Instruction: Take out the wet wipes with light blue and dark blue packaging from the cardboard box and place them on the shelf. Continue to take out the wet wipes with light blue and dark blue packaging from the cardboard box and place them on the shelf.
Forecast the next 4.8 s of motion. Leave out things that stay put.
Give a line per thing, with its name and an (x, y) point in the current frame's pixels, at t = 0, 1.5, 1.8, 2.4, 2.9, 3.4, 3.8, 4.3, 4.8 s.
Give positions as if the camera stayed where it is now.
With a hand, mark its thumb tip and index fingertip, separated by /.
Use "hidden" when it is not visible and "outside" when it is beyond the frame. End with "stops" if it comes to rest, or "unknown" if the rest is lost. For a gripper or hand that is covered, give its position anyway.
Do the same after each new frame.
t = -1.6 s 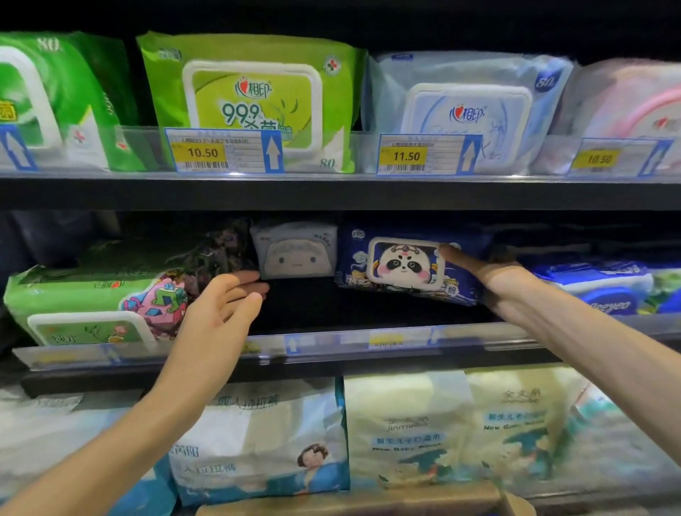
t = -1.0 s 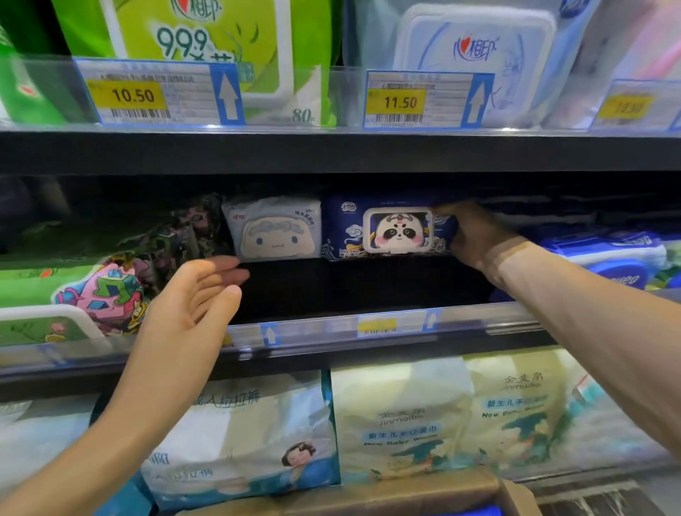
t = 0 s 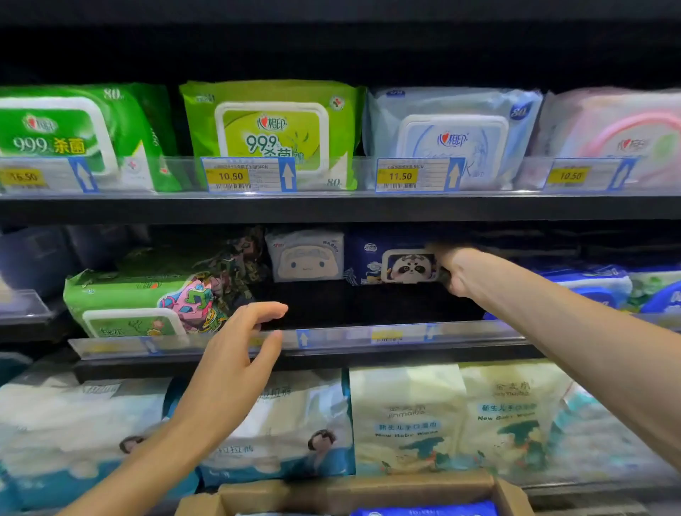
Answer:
dark blue panda wet wipes pack: (426, 511) (426, 511) (426, 511) outside outside outside outside (477, 432) (438, 344)
light blue cartoon wet wipes pack: hidden outside outside outside outside outside (235, 488) (287, 298) (312, 266)
left hand: (279, 330)/(290, 305) outside outside outside outside outside outside/(189, 442) (276, 327)/(240, 274) (297, 285)/(269, 261)
right hand: (419, 239)/(413, 251) outside outside outside outside outside outside/(486, 500) (546, 491)/(522, 395) (486, 394)/(484, 327)

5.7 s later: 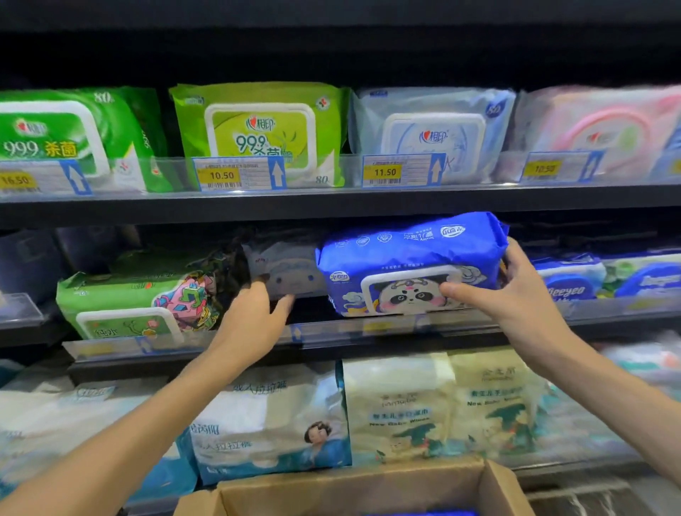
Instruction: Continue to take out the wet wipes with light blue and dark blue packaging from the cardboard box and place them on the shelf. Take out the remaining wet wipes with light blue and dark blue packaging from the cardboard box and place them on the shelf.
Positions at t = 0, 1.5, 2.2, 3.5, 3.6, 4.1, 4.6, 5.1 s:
left hand: (288, 293)/(268, 298) (290, 348)/(294, 313) outside outside outside outside outside outside/(212, 480)
right hand: (441, 295)/(464, 242) (428, 275)/(454, 272) outside/(374, 480) outside/(472, 515) outside outside outside outside

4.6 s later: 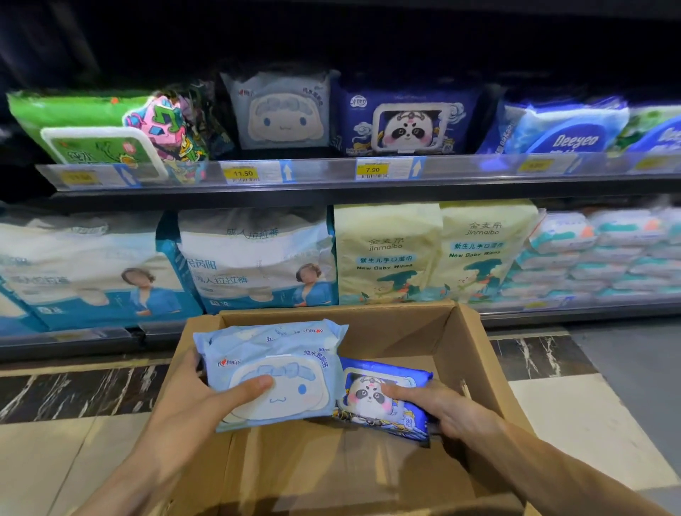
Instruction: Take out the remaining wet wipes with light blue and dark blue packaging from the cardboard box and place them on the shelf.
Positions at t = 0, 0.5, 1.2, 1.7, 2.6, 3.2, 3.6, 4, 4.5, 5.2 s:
dark blue panda wet wipes pack: (383, 398) (389, 365) (468, 177) (459, 163) (444, 59) (426, 107) (437, 113) (432, 117) stops
light blue cartoon wet wipes pack: (272, 372) (256, 321) (224, 84) (277, 106) (271, 123) stops
left hand: (273, 386)/(240, 340) (250, 337)/(210, 285) (212, 108)/(166, 73) (266, 122)/(235, 84) (306, 181)/(296, 128) (323, 181)/(322, 134) (380, 156)/(393, 106) (396, 199)/(398, 144) (403, 151)/(400, 125) (389, 121)/(406, 68)
right hand: (383, 398)/(386, 399) (401, 373)/(421, 336) (501, 215)/(517, 162) (491, 206)/(505, 162) (459, 110)/(513, 29) (447, 133)/(494, 89) (452, 131)/(500, 107) (441, 182)/(450, 151) (449, 138)/(449, 118) (430, 138)/(451, 82)

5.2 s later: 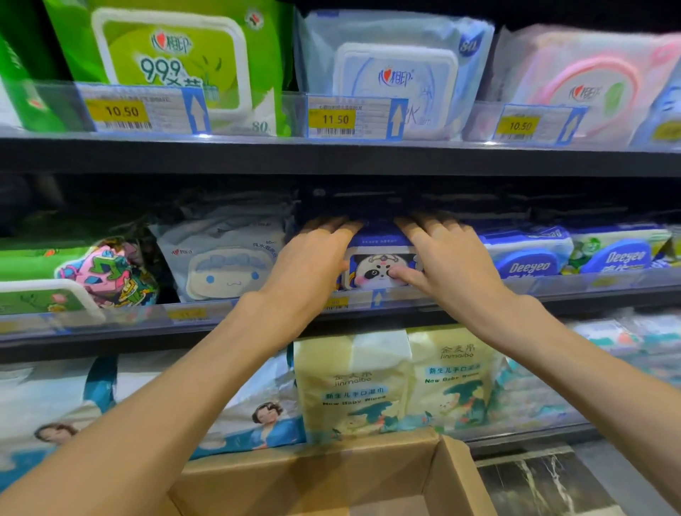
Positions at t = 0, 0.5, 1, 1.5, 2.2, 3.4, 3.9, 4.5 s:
light blue cartoon wet wipes pack: (221, 263) (221, 263) (221, 263) (236, 262) stops
left hand: (346, 253)/(359, 207) (351, 261)/(356, 209) (347, 264)/(351, 202) (208, 281)/(190, 243) (210, 262)/(198, 229) (168, 46)/outside (151, 49)/outside (378, 62)/outside
right hand: (389, 269)/(403, 217) (389, 274)/(405, 222) (386, 271)/(405, 216) (237, 271)/(251, 200) (243, 269)/(254, 221) (221, 68)/(251, 8) (212, 61)/outside (419, 79)/(447, 22)

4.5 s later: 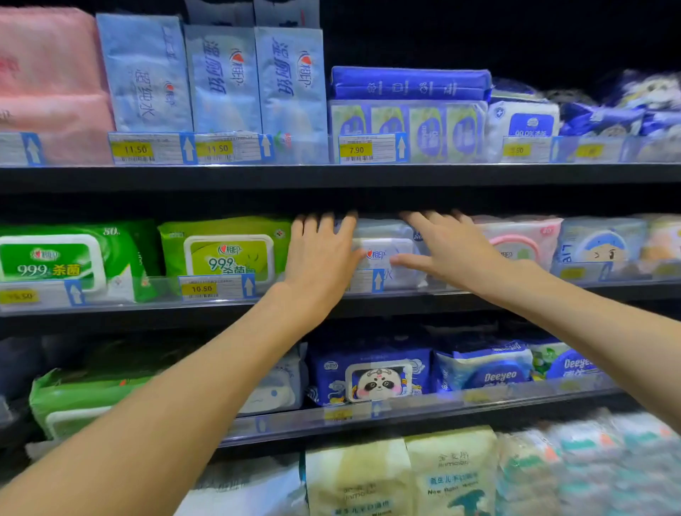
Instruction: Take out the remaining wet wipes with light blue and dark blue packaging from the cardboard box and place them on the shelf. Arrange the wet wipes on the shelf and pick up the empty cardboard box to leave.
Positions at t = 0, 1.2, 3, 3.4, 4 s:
left hand: (363, 247)/(350, 211) (294, 419)/(295, 362) outside (356, 479)/(361, 369) outside
right hand: (390, 256)/(405, 216) (375, 384)/(373, 322) outside outside unknown

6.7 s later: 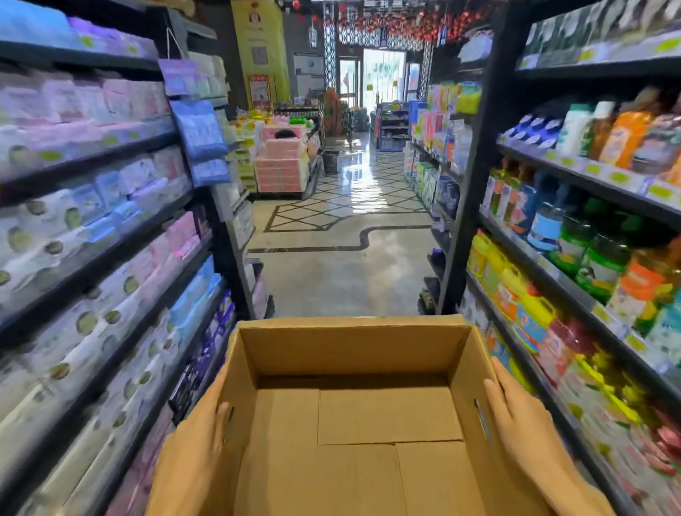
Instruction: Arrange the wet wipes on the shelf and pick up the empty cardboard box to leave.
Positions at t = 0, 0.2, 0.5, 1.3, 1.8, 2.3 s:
open cardboard box: (356, 431) (366, 358) (347, 304) (281, 319) (267, 399) (261, 456)
right hand: (486, 380)/(489, 354) (461, 312)/(463, 294) (413, 263)/(412, 253) (295, 274)/(290, 272) (261, 352)/(256, 351) (258, 409)/(253, 406)

